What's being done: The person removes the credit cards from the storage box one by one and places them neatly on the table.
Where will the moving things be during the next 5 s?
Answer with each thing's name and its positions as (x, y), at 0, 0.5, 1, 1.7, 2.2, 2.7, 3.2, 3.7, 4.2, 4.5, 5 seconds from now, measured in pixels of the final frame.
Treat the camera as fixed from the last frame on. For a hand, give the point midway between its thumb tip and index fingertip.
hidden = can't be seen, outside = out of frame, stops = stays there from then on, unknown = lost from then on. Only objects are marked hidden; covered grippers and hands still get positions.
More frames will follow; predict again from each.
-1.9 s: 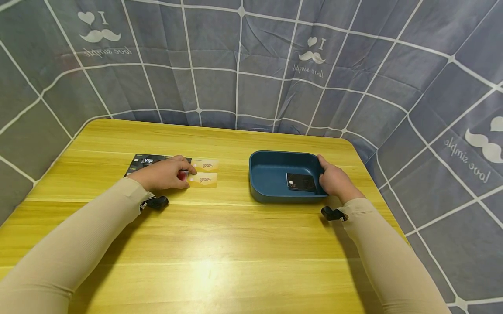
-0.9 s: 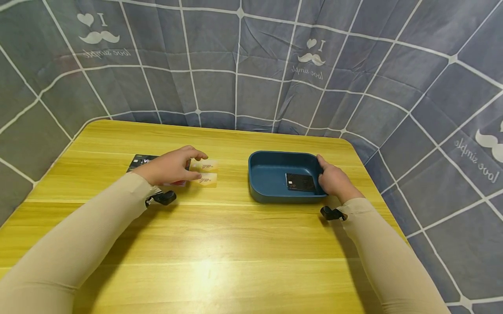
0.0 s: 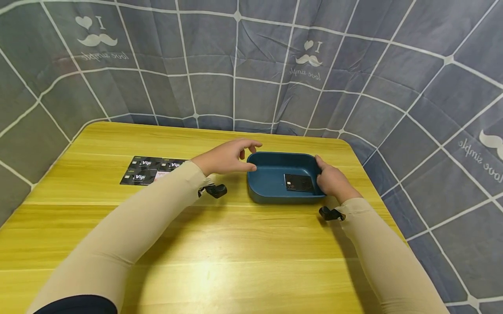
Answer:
left hand: (257, 156) (273, 157) (288, 158) (295, 157) (297, 159) (297, 164) (291, 177) (290, 179) stops

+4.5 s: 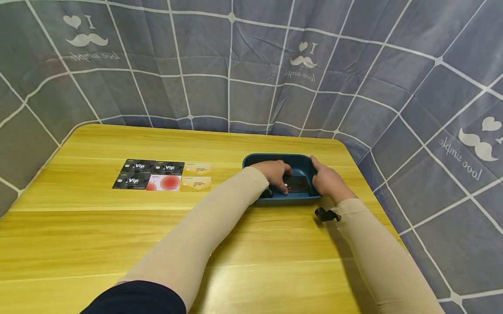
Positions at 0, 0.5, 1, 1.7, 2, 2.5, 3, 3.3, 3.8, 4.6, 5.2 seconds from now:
black VIP credit card: (296, 184) (297, 184) (298, 183) (298, 181) (299, 180) (299, 178) (300, 178) (300, 178) (300, 176) (295, 161) (261, 158)
left hand: (288, 184) (287, 183) (288, 182) (290, 180) (290, 178) (290, 175) (290, 173) (290, 172) (290, 171) (284, 159) (250, 158)

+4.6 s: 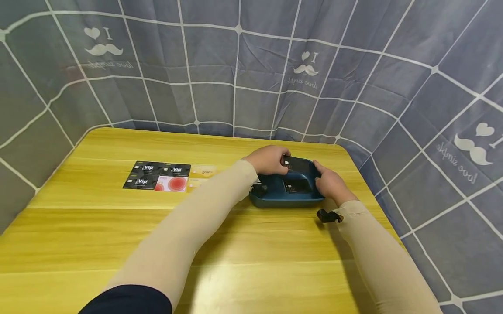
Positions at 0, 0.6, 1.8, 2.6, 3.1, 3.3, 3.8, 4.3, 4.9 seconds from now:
black VIP credit card: (297, 165) (264, 162) (185, 181) (133, 198) (130, 198) (131, 198) (133, 197) stops
left hand: (287, 163) (254, 161) (171, 180) (118, 198) (115, 199) (116, 198) (117, 199) (120, 198) (123, 194)

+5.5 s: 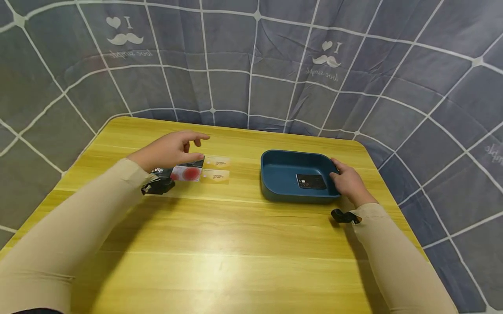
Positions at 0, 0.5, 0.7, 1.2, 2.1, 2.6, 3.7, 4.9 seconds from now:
left hand: (204, 148) (271, 150) (284, 151) (306, 159) (303, 180) stops

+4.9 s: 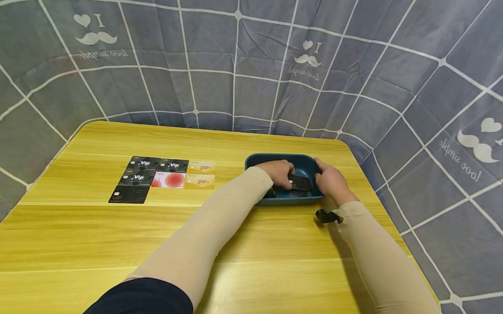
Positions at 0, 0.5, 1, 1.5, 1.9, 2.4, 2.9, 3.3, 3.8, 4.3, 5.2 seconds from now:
black VIP credit card: (299, 183) (300, 182) (301, 180) (295, 172) (279, 159) (226, 159) (201, 169) (190, 173) (167, 185) (158, 196) (157, 198)
left hand: (291, 181) (291, 180) (292, 178) (285, 169) (266, 157) (214, 158) (187, 166) (177, 172) (156, 183) (146, 194) (146, 198)

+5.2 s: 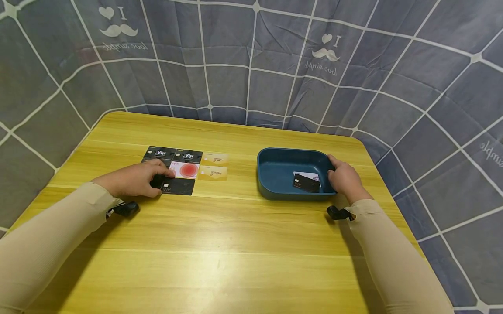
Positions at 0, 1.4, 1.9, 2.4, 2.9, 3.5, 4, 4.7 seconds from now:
left hand: (165, 186) (168, 187) (188, 169) (254, 152) (293, 149) (306, 159) (304, 167) (303, 179)

